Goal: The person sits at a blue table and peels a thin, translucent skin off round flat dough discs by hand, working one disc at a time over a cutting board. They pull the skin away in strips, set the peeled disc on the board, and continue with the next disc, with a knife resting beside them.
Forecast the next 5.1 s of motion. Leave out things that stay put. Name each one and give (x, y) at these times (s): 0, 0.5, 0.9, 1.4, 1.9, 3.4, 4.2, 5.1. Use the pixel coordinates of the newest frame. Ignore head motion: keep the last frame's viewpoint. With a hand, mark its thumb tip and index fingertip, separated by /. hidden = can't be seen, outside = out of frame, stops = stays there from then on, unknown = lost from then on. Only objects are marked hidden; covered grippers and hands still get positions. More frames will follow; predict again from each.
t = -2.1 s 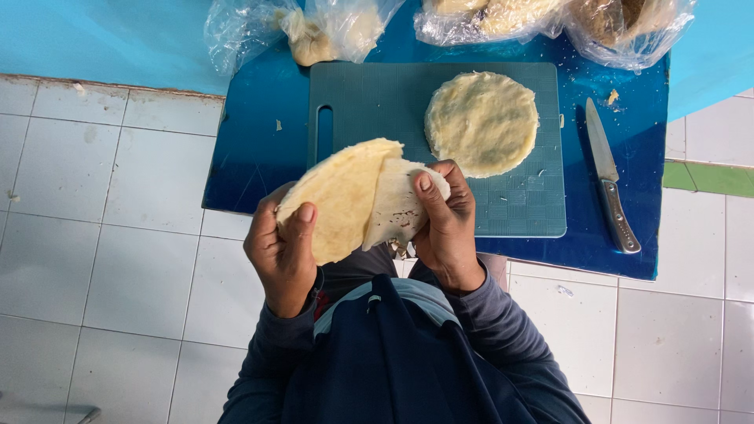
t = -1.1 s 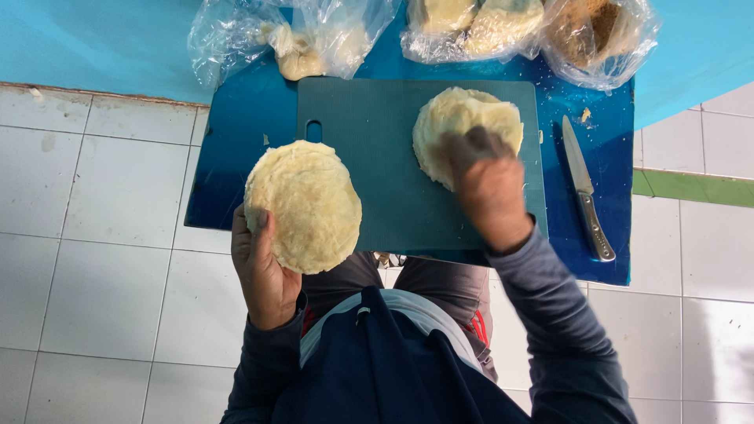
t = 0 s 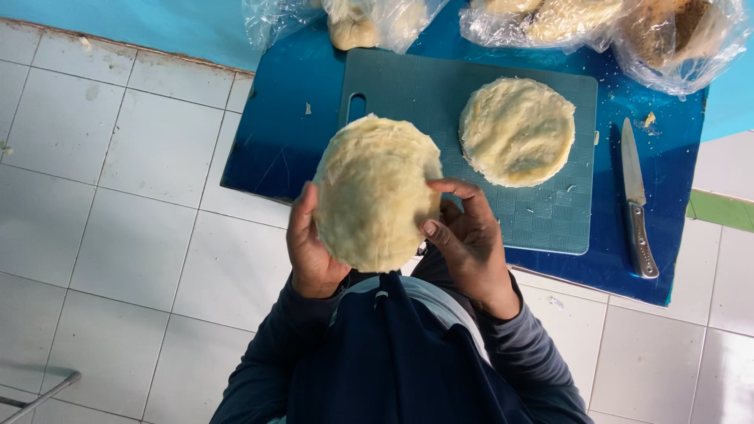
handful stack of round dough wrappers: (377, 192) (385, 178) (395, 176) (400, 179) (399, 180) (394, 186) (404, 194) (395, 215)
left hand: (307, 190)/(346, 168) (345, 201)/(351, 157) (363, 209)/(361, 159) (372, 224)/(366, 168) (384, 243)/(370, 172) (368, 225)/(351, 215) (379, 238)/(364, 227) (368, 247)/(352, 221)
right hand: (422, 226)/(432, 185) (404, 240)/(424, 207) (381, 240)/(399, 213) (385, 245)/(392, 232) (389, 237)/(391, 234) (389, 244)/(394, 215) (395, 225)/(413, 209) (421, 218)/(436, 210)

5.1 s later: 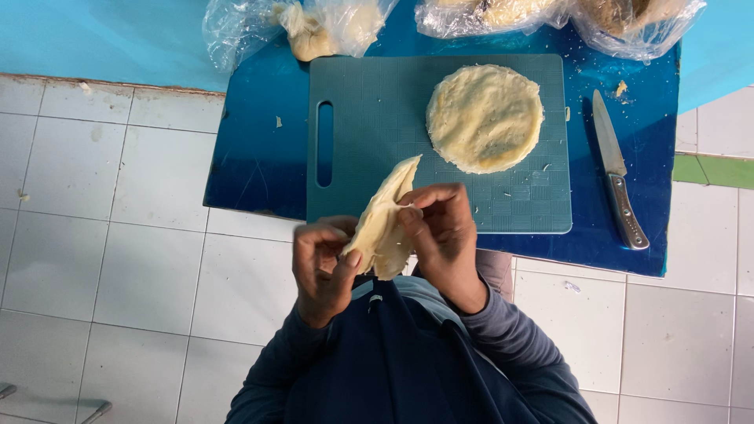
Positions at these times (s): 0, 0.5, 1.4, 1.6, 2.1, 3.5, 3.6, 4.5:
handful stack of round dough wrappers: (381, 214) (373, 213) (368, 214) (362, 206) (350, 206) (326, 201) (329, 202) (330, 190)
thin translucent dough sheet: (396, 239) (380, 245) (385, 235) (385, 218) (368, 218) (457, 192) (471, 190) (526, 176)
left hand: (357, 249)/(338, 225) (366, 234)/(350, 215) (354, 240)/(335, 232) (352, 244)/(332, 235) (335, 236)/(323, 201) (270, 202)/(279, 174) (275, 200)/(286, 173) (277, 212)/(284, 188)
right hand: (407, 214)/(421, 204) (369, 242)/(385, 228) (401, 202)/(401, 194) (375, 209)/(384, 193) (358, 221)/(369, 207) (502, 162)/(491, 141) (519, 163)/(503, 147) (614, 151)/(594, 144)

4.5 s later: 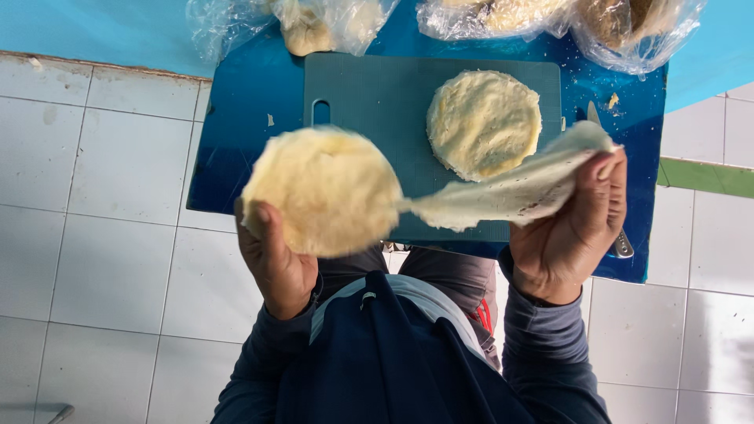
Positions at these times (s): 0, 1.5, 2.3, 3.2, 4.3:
handful stack of round dough wrappers: (322, 192) (271, 191) (283, 189) (370, 176) (362, 177)
thin translucent dough sheet: (524, 186) (480, 125) (474, 126) (485, 126) (485, 126)
left hand: (266, 215)/(272, 188) (220, 214)/(220, 175) (232, 211)/(233, 171) (322, 197)/(349, 164) (345, 210)/(338, 168)
right hand: (608, 164)/(589, 156) (511, 160)/(502, 145) (518, 135)/(531, 132) (375, 244)/(381, 212) (401, 224)/(395, 215)

